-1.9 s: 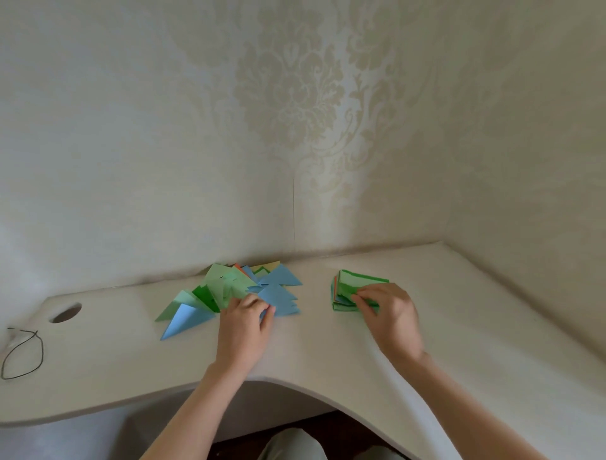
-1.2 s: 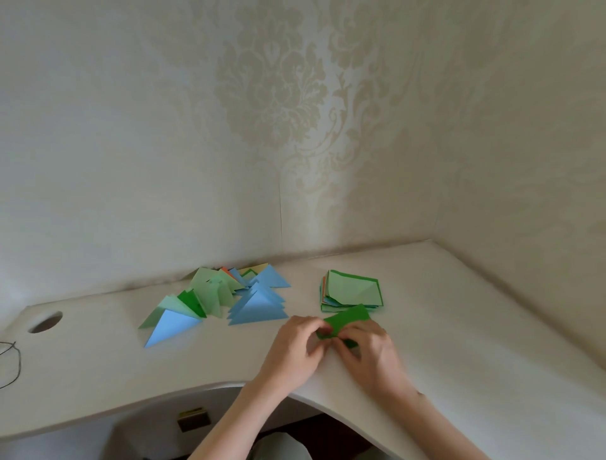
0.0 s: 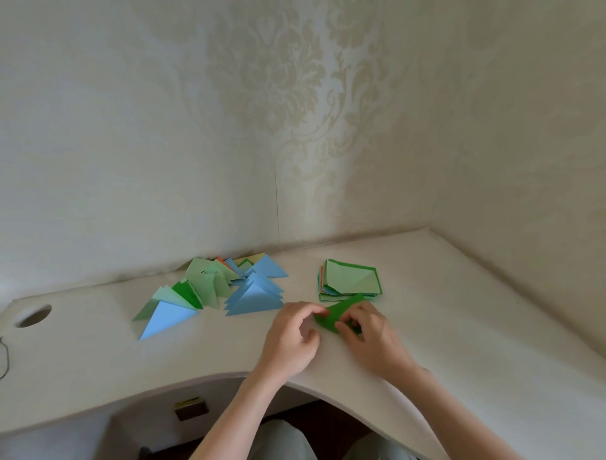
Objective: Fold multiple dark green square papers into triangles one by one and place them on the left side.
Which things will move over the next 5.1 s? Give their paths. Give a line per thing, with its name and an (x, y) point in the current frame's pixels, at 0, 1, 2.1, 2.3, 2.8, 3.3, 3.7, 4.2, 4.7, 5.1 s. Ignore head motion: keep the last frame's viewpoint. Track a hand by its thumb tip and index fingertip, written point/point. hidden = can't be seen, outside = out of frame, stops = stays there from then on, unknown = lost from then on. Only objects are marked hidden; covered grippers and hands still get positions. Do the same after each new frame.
dark green paper: (340, 315) (337, 323) (343, 328) (341, 333) (317, 328) (317, 324) (316, 327) (317, 326) (318, 325) (259, 306)
left hand: (310, 333)/(330, 314) (336, 329)/(328, 317) (357, 348)/(347, 331) (358, 354)/(340, 327) (300, 335)/(310, 324) (319, 325)/(310, 311) (301, 327)/(302, 314) (316, 323)/(307, 310) (311, 321)/(314, 309) (250, 304)/(254, 294)
right hand: (337, 324)/(340, 327) (343, 334)/(353, 338) (375, 332)/(352, 316) (380, 348)/(348, 311) (331, 331)/(328, 317) (319, 328)/(327, 313) (327, 330)/(331, 311) (334, 330)/(334, 314) (333, 331)/(332, 316) (335, 293)/(342, 279)

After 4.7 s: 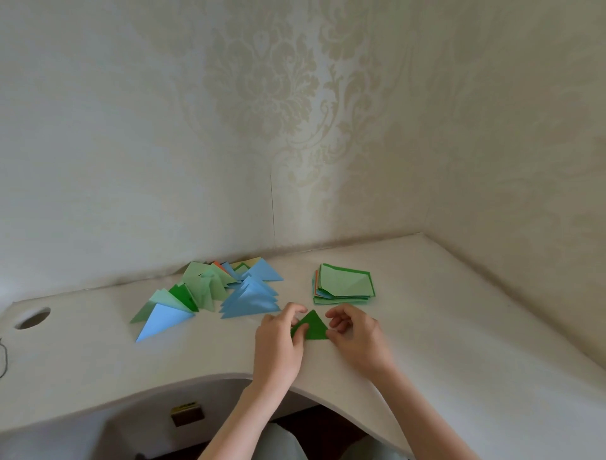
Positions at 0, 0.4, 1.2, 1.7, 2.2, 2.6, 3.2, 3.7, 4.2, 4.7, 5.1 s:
dark green paper: (312, 327) (251, 308) (249, 310) (243, 311) stops
light green paper: (345, 281) (345, 281) (337, 290) (329, 317) (327, 316) (326, 318) (327, 323) (322, 324) (319, 325) (321, 329) (327, 328)
left hand: (305, 324)/(308, 312) (246, 307)/(249, 298) (248, 314)/(245, 313) (310, 341)/(314, 323) (318, 332)/(318, 319) (309, 331)/(317, 322) (307, 334)/(314, 331) (314, 334)/(315, 323) (318, 331)/(316, 316) (305, 329)/(313, 317) (336, 342)/(330, 321)
right hand: (327, 334)/(326, 319) (330, 297)/(336, 282) (334, 298)/(335, 298) (320, 341)/(322, 343) (319, 338)/(327, 321) (327, 342)/(328, 323) (331, 331)/(332, 335) (324, 340)/(331, 342) (319, 337)/(326, 325) (333, 344)/(332, 327) (339, 343)/(332, 329)

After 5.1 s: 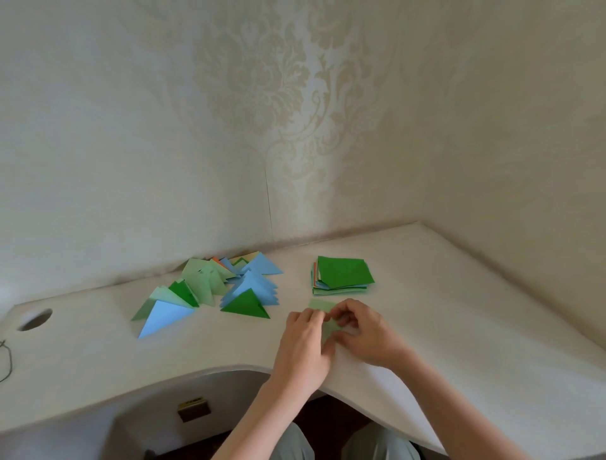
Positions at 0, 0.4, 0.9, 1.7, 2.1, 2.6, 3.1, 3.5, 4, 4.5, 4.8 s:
light green paper: (327, 318) (325, 326) (306, 320) (304, 319) (306, 319) (309, 319) (239, 319) (244, 307) stops
dark green paper: (344, 272) (344, 272) (344, 272) (344, 272) (344, 272) (344, 272) (344, 272) (339, 268) (333, 292) (340, 308) (339, 307)
left hand: (335, 331)/(329, 311) (334, 341)/(329, 318) (293, 325)/(294, 317) (291, 321)/(291, 311) (293, 316)/(292, 310) (305, 315)/(305, 307) (237, 315)/(233, 309) (238, 312)/(239, 305) (279, 310)/(280, 304) (325, 328)/(326, 322) (333, 328)/(333, 320)
right hand: (339, 333)/(331, 319) (358, 345)/(334, 308) (326, 325)/(321, 318) (317, 322)/(322, 305) (324, 323)/(324, 312) (323, 323)/(324, 312) (329, 283)/(335, 272) (334, 288)/(334, 288) (336, 316)/(340, 318) (330, 334)/(332, 333) (329, 333)/(332, 325)

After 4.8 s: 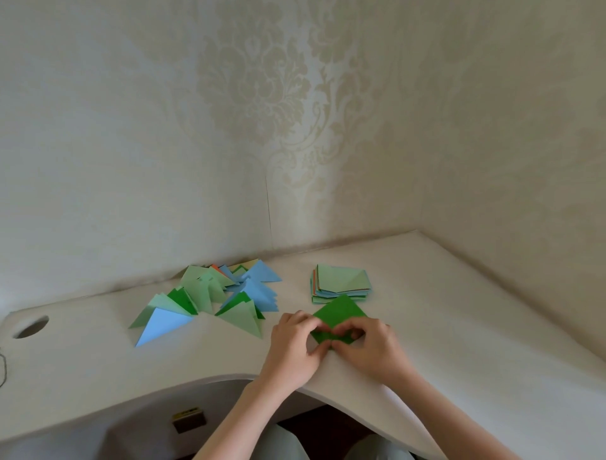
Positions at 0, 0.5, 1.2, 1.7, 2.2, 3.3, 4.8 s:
dark green paper: (339, 316) (337, 318) (334, 326) (333, 328) (333, 327) (339, 329) (312, 329)
left hand: (333, 337)/(332, 329) (321, 337)/(327, 328) (317, 338)/(322, 334) (323, 337)/(323, 329) (327, 335)/(326, 318) (347, 354)/(338, 341) (288, 331)/(292, 324)
right hand: (329, 342)/(332, 334) (335, 346)/(335, 338) (344, 345)/(347, 346) (339, 348)/(346, 352) (335, 344)/(346, 333) (351, 346)/(348, 329) (323, 330)/(330, 311)

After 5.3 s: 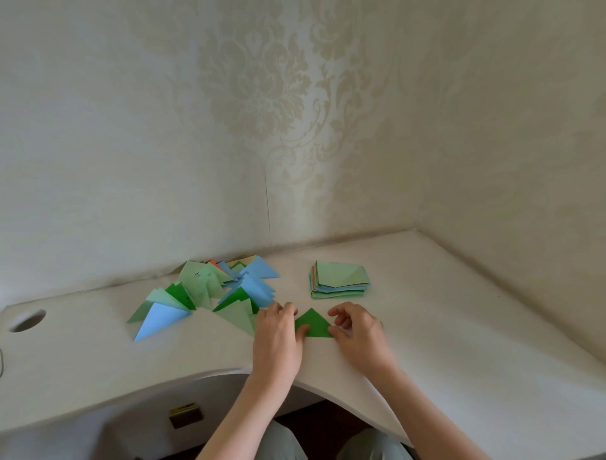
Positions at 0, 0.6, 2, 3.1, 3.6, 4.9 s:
dark green paper: (312, 324) (301, 315) (251, 307) (237, 312) stops
light green paper: (341, 274) (341, 274) (332, 279) (346, 311) (344, 313) (341, 321)
left hand: (307, 320)/(298, 311) (294, 314)/(295, 300) (243, 314)/(246, 308) (337, 325)/(334, 323) (331, 328)/(335, 320) (331, 330)/(333, 323)
right hand: (328, 329)/(327, 315) (323, 317)/(330, 312) (332, 286)/(331, 293) (337, 326)/(340, 323) (341, 332)/(338, 323) (343, 338)/(351, 338)

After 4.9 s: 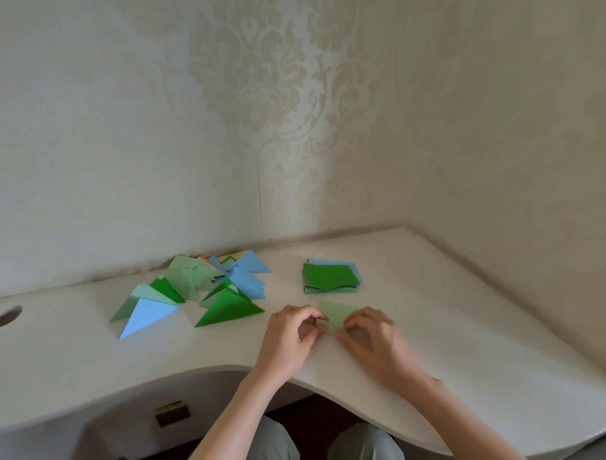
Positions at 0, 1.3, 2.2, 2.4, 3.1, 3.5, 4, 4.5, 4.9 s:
light green paper: (334, 317) (342, 316) (314, 327) (313, 322) (310, 326) (311, 326) (314, 323) (227, 326) (219, 331)
left hand: (324, 326)/(327, 319) (338, 331)/(345, 310) (302, 336)/(300, 331) (304, 326)/(293, 318) (296, 326)/(291, 316) (299, 323)/(295, 319) (307, 320)/(306, 307) (217, 324)/(223, 311) (207, 327)/(209, 316)
right hand: (337, 333)/(344, 333) (347, 331)/(343, 319) (331, 333)/(329, 322) (318, 325)/(329, 319) (324, 325)/(326, 313) (328, 325)/(326, 316) (327, 325)/(325, 316) (319, 293)/(323, 280) (318, 292)/(320, 290)

